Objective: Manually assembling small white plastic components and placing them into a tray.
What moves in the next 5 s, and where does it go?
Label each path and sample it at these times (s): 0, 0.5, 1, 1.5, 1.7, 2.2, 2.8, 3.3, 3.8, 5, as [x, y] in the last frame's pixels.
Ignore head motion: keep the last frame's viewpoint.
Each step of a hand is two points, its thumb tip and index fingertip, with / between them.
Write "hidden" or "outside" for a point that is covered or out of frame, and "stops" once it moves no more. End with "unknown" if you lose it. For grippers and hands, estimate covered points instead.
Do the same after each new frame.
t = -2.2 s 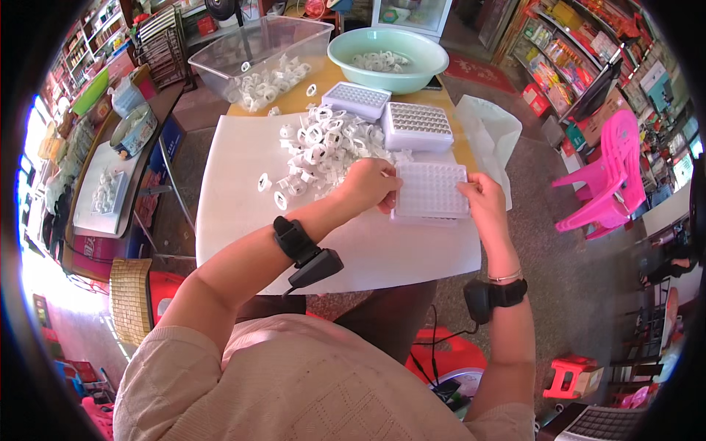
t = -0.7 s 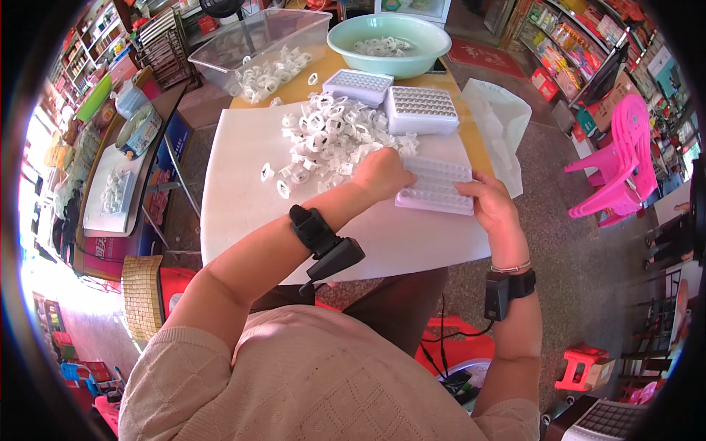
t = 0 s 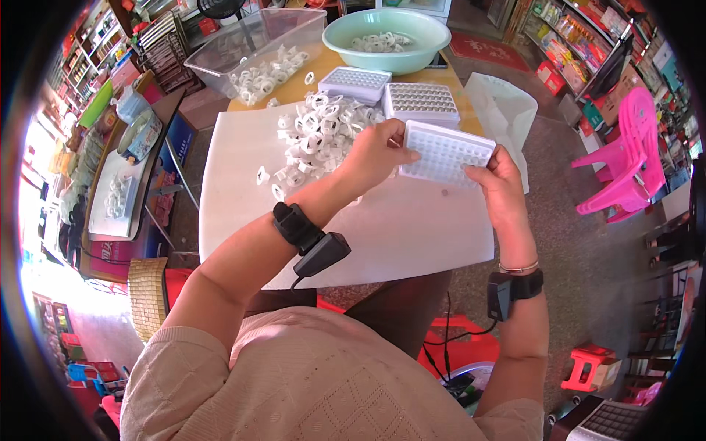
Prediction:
empty white plastic grid tray: [447, 152] [445, 155] [446, 167] [436, 190] [436, 192] [436, 198] [406, 114] [324, 81] [342, 106] [354, 77]
white tray of button batteries: [445, 158] [444, 166] [445, 177] hidden hidden hidden [435, 194] stops
left hand: [413, 156]/[409, 146] [408, 168]/[403, 151] [406, 174]/[404, 161] [391, 202]/[404, 193] [391, 206]/[405, 193] [408, 226]/[414, 205] [367, 124]/[368, 121] [290, 95]/[300, 100] [299, 116]/[314, 120] [323, 90]/[334, 78]
right hand: [469, 169]/[473, 145] [473, 182]/[481, 174] [452, 207]/[455, 205] [510, 160]/[512, 157] [487, 166]/[489, 161] [473, 159]/[475, 154] [474, 170]/[474, 166] [449, 203]/[450, 199] stops

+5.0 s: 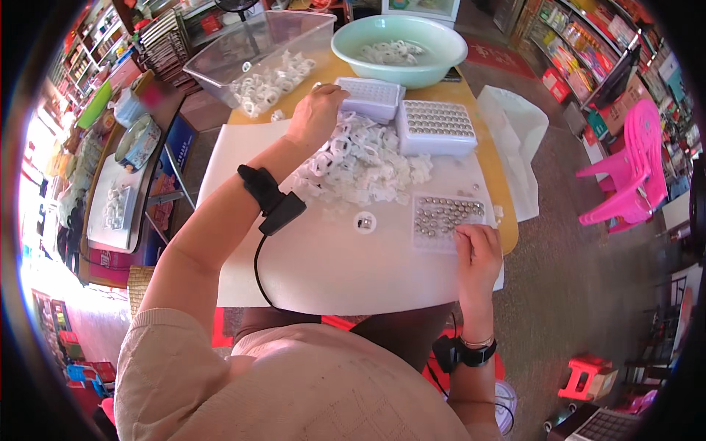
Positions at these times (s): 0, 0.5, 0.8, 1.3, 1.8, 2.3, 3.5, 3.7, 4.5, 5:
round white plastic light housing: [364, 222] [364, 222] [365, 226] [369, 224] [387, 228] [383, 235] [385, 241] [386, 241] [383, 256] [381, 256]
left hand: [334, 105]/[346, 92] [333, 183]/[342, 164] [349, 228]/[359, 214] [365, 227]/[373, 209] [378, 235]/[388, 214] [374, 229]/[393, 226] [376, 234]/[394, 231] [379, 233]/[399, 223] [383, 250]/[403, 234] [383, 251]/[403, 245]
right hand: [462, 237]/[462, 232] [468, 233]/[466, 223] [477, 232]/[476, 222] [472, 245]/[472, 238] [401, 233]/[400, 223] [396, 237]/[398, 230] [398, 247]/[399, 239] [396, 249]/[395, 242] [391, 257]/[389, 246] [390, 255]/[393, 250]

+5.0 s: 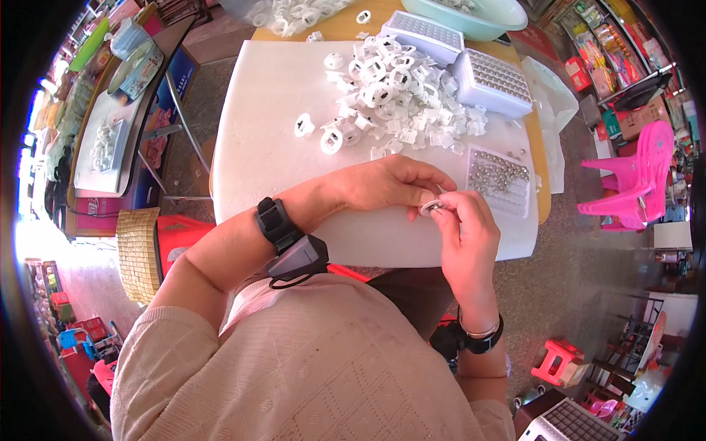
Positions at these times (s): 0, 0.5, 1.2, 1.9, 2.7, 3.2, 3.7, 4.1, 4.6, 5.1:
round white plastic light housing: [431, 206] [432, 198] [434, 196] [435, 187] [434, 187] [436, 188] [438, 143] [414, 106] [420, 114] [413, 104]
left hand: [437, 201]/[453, 196] [435, 187]/[449, 190] [437, 186]/[451, 184] [431, 176]/[443, 180] [435, 177]/[441, 183] [434, 169]/[445, 184] [419, 136]/[438, 138] [394, 104]/[409, 111] [399, 107]/[414, 115] [393, 103]/[405, 111]
right hand: [441, 206]/[445, 201] [439, 198]/[441, 195] [443, 194]/[439, 190] [445, 195]/[448, 173] [432, 201]/[446, 174] [457, 185]/[459, 169] [463, 163]/[462, 161] [447, 147]/[445, 131] [468, 172]/[461, 163] [407, 175]/[404, 165]

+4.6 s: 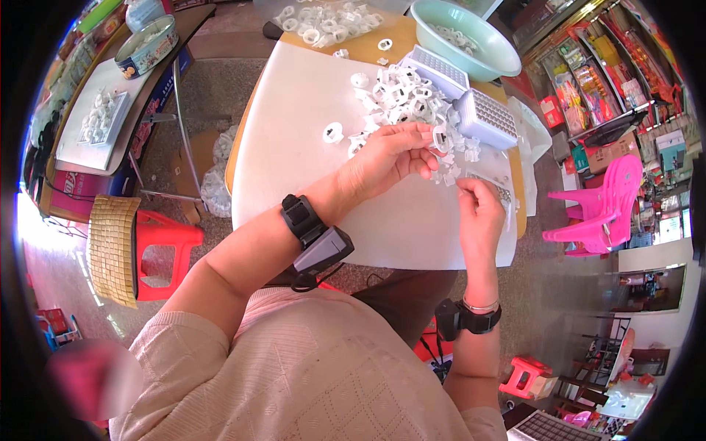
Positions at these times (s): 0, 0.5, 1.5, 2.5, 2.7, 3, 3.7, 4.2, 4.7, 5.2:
round white plastic light housing: [441, 139] [436, 130] [445, 160] [450, 188] [449, 184] [441, 181] [437, 183] [469, 67] hidden hidden
round white plastic light housing: [332, 133] [332, 133] [332, 133] [332, 133] [332, 133] [332, 133] [332, 133] [332, 133] [332, 133] [357, 161]
small white plastic battery cover: hidden [405, 188] [450, 197] [452, 189] [449, 185] [441, 181] [437, 183] hidden hidden hidden
left hand: [426, 131]/[435, 139] [420, 127]/[428, 135] [431, 152]/[445, 152] [440, 182]/[449, 178] [440, 187]/[447, 178] [433, 186]/[443, 174] [428, 187]/[434, 179] [467, 66]/[465, 65] [353, 95]/[353, 91] [342, 154]/[347, 148]
right hand: [467, 191]/[462, 184] [415, 190]/[414, 181] [450, 208]/[453, 201] [456, 195]/[462, 186] [452, 193]/[458, 187] [440, 190]/[446, 183] [439, 190]/[444, 187] [434, 201]/[434, 193] [432, 209]/[432, 201] [423, 204]/[423, 196]

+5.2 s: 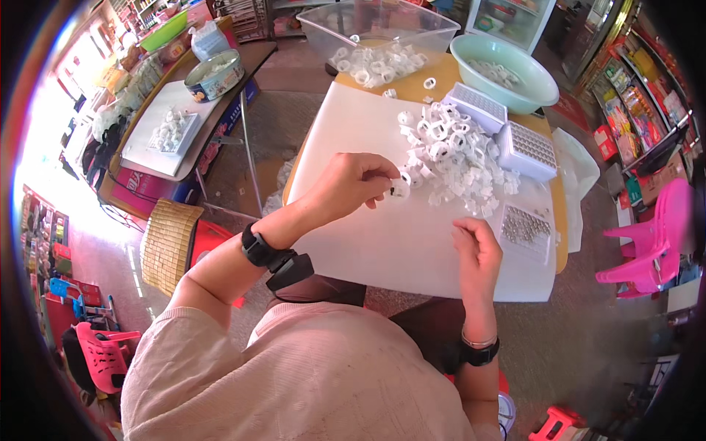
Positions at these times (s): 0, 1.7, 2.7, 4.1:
round white plastic light housing: [397, 190] [464, 229] [466, 239] [462, 217]
left hand: [384, 182]/[390, 178] [457, 219]/[470, 224] [463, 232]/[474, 240] [452, 207]/[465, 211]
right hand: [458, 231]/[459, 224] [478, 232]/[483, 225] [470, 240]/[477, 235] [468, 249]/[470, 245]

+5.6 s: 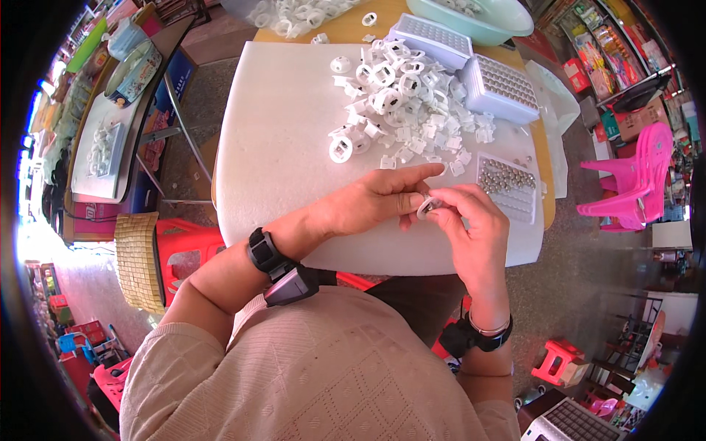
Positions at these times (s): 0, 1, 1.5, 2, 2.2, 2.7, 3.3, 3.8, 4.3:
round white plastic light housing: [428, 206] [428, 201] [427, 199] [430, 194] [430, 204] [421, 157] [423, 159] stops
small white plastic battery cover: hidden hidden hidden hidden hidden hidden [447, 191] [433, 201] [431, 205]
left hand: [422, 197]/[442, 181] [424, 191]/[436, 201] [423, 188]/[435, 199] [422, 180]/[438, 187] [424, 189]/[441, 190] [402, 155]/[420, 152] [405, 156]/[419, 154] [406, 158]/[421, 156] [408, 156]/[427, 155]
right hand: [440, 209]/[438, 190] [434, 206]/[439, 185] [434, 203]/[438, 182] [435, 204]/[440, 189] [442, 195]/[443, 189] [474, 169]/[479, 160] [457, 199]/[457, 194] [436, 209]/[441, 197] [445, 215]/[445, 200]

